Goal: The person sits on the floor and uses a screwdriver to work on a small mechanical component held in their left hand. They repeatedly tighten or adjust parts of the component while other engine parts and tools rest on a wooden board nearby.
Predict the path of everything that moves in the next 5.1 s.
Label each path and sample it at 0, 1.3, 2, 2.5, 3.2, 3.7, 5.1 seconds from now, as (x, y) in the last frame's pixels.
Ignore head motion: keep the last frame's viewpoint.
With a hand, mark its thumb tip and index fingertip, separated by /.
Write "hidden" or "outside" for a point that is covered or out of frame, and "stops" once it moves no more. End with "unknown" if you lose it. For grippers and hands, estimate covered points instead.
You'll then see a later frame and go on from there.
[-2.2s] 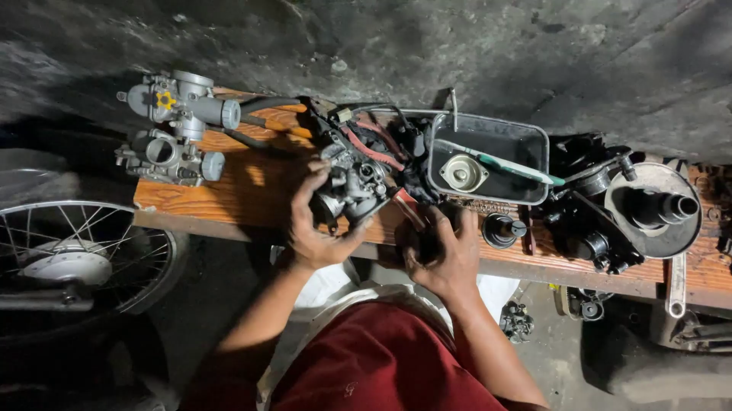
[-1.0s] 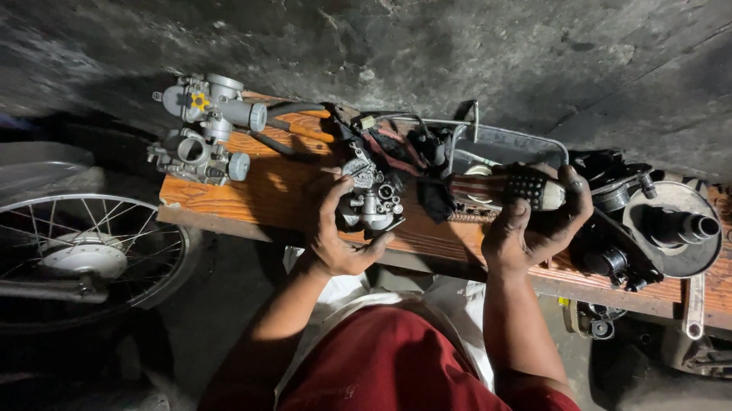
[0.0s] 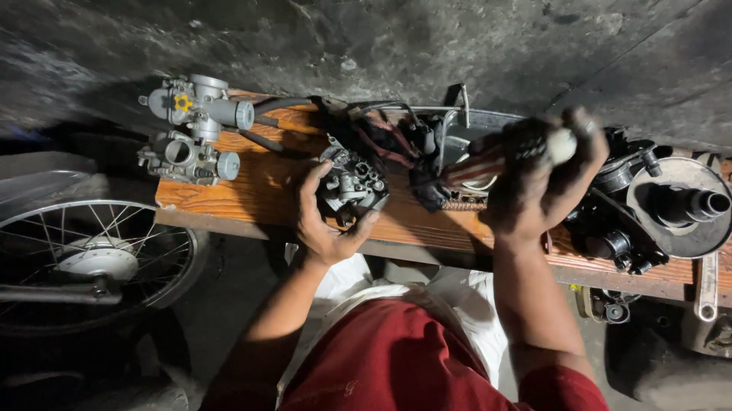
silver metal carburetor: (350, 186) (356, 207) (352, 206) (354, 208) (353, 210) (353, 216) (348, 211)
screwdriver with stars-and-stripes handle: (503, 158) (354, 146) (352, 140) (348, 170) (347, 181) (342, 185) (349, 193)
left hand: (373, 214)/(325, 164) (376, 230)/(347, 185) (373, 229)/(343, 186) (372, 229)/(342, 186) (375, 232)/(345, 193) (377, 229)/(340, 196) (373, 227)/(342, 187)
right hand: (539, 155)/(575, 111) (370, 103)/(339, 98) (372, 101)/(339, 88) (360, 165)/(331, 154) (347, 200)/(322, 172) (347, 181)/(321, 182) (347, 258)/(315, 179)

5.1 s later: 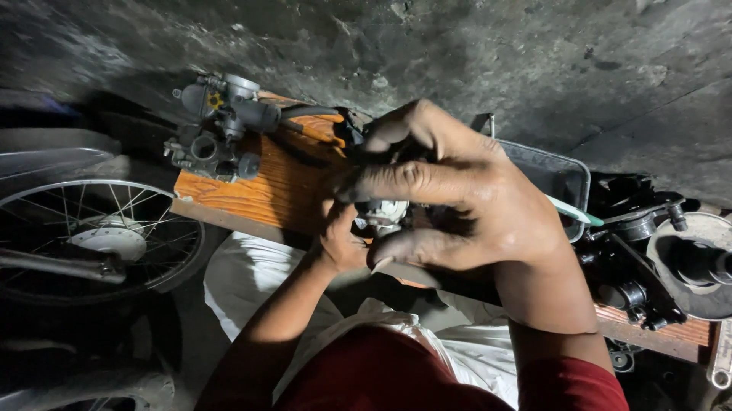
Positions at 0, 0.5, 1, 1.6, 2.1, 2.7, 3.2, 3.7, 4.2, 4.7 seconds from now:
screwdriver with stars-and-stripes handle: (389, 209) (387, 210) (401, 205) (402, 201) (403, 214) (404, 215) (393, 224) (429, 190) (448, 174) (430, 189)
left hand: (391, 241)/(366, 198) (396, 243)/(364, 199) (401, 239)/(378, 204) (400, 240)/(369, 204) (397, 240)/(368, 200) (395, 236)/(368, 197) (398, 245)/(364, 200) (398, 241)/(374, 199) (379, 238)/(365, 188) (382, 225)/(349, 203)
right hand: (377, 272)/(358, 192) (381, 252)/(375, 196) (390, 238)/(384, 183) (401, 230)/(394, 180) (392, 255)/(394, 201) (384, 245)/(390, 193) (383, 260)/(382, 208) (431, 227)/(427, 164) (453, 210)/(451, 134) (461, 228)/(438, 160)

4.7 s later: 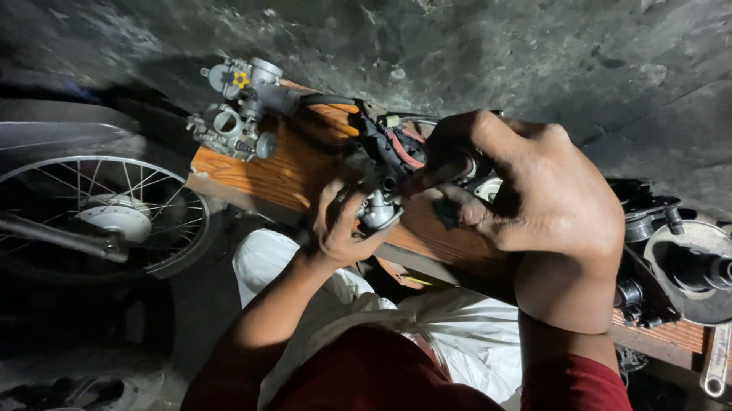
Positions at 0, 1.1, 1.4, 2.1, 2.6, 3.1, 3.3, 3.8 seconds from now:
silver metal carburetor: (375, 201) (372, 184) (370, 185) (366, 183) (371, 174) (378, 180) stops
screwdriver with stars-and-stripes handle: (444, 172) (489, 172) (489, 179) (492, 181) (499, 170) (504, 179) stops
left hand: (390, 215)/(362, 189) (389, 210)/(356, 131) (391, 209)/(353, 138) (394, 209)/(345, 139) (401, 203)/(362, 138) stops
right hand: (471, 211)/(453, 144) (518, 168)/(536, 131) (514, 181)/(527, 148) (508, 201)/(532, 150) (513, 176)/(548, 137) (516, 189)/(567, 149) (532, 180)/(555, 141) (521, 189)/(539, 146)

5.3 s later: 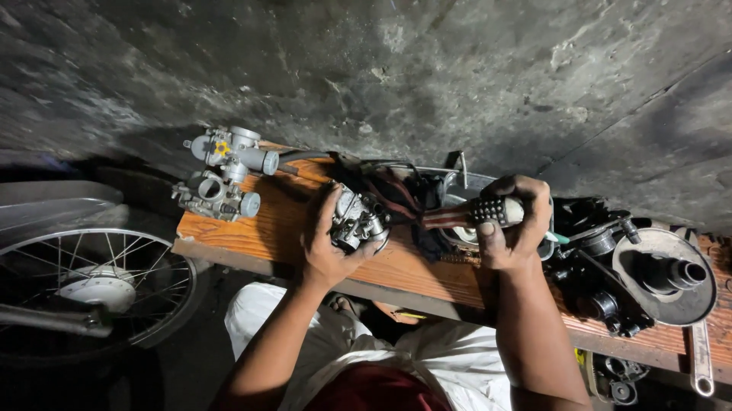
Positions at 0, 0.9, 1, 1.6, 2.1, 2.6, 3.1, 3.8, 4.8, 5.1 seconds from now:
right hand: (486, 228)/(503, 187) (476, 226)/(512, 183) (491, 219)/(514, 181) (489, 206)/(519, 178) (492, 216)/(514, 180) (481, 218)/(508, 167) (474, 220)/(527, 156) (474, 215)/(523, 161) (472, 221)/(524, 171) (482, 223)/(522, 168)

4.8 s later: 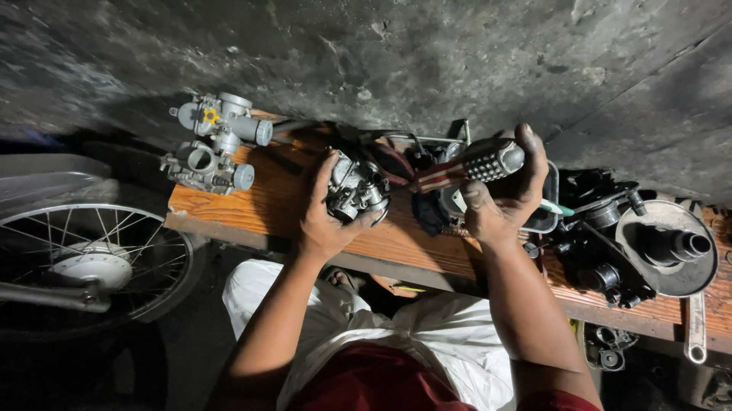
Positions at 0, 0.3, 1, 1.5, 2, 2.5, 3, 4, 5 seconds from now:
screwdriver with stars-and-stripes handle: (463, 169) (465, 166) (466, 163) (467, 161) (464, 161) (464, 160) (465, 164) (464, 179) (459, 188)
right hand: (477, 185)/(532, 130) (487, 184)/(531, 125) (493, 177)/(538, 124) (494, 173)/(544, 124) (489, 177)/(542, 118) (483, 173)/(537, 114) (479, 177)/(536, 122) (483, 193)/(541, 143) (512, 168)/(515, 171)

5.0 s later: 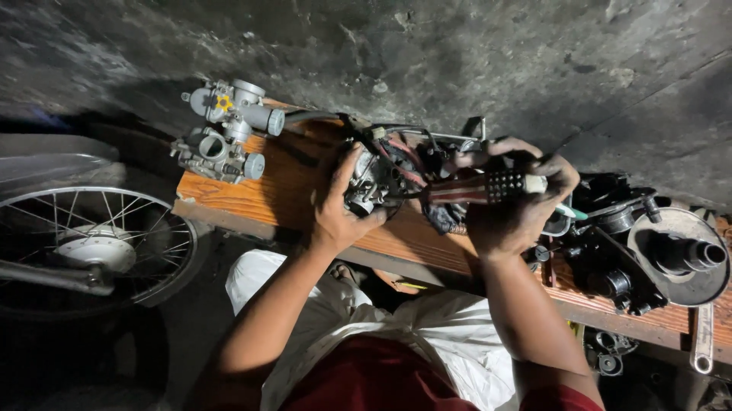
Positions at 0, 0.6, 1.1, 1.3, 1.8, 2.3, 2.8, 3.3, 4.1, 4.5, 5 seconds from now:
screwdriver with stars-and-stripes handle: (478, 188) (489, 198) (485, 183) (477, 179) (470, 154) (471, 163) (475, 159) (468, 155) stops
left hand: (393, 207)/(364, 153) (394, 208)/(364, 156) (401, 205)/(367, 150) (401, 200)/(363, 150) (396, 195)/(351, 148) stops
right hand: (536, 170)/(538, 173) (551, 196)/(516, 196) (538, 167)/(519, 151) (510, 165)/(506, 162) (494, 164)/(494, 124) (529, 191)/(501, 123) (491, 173)/(496, 129) (479, 154)/(491, 126) (487, 175)/(492, 120) (486, 146)/(495, 110) (488, 146)/(499, 111)

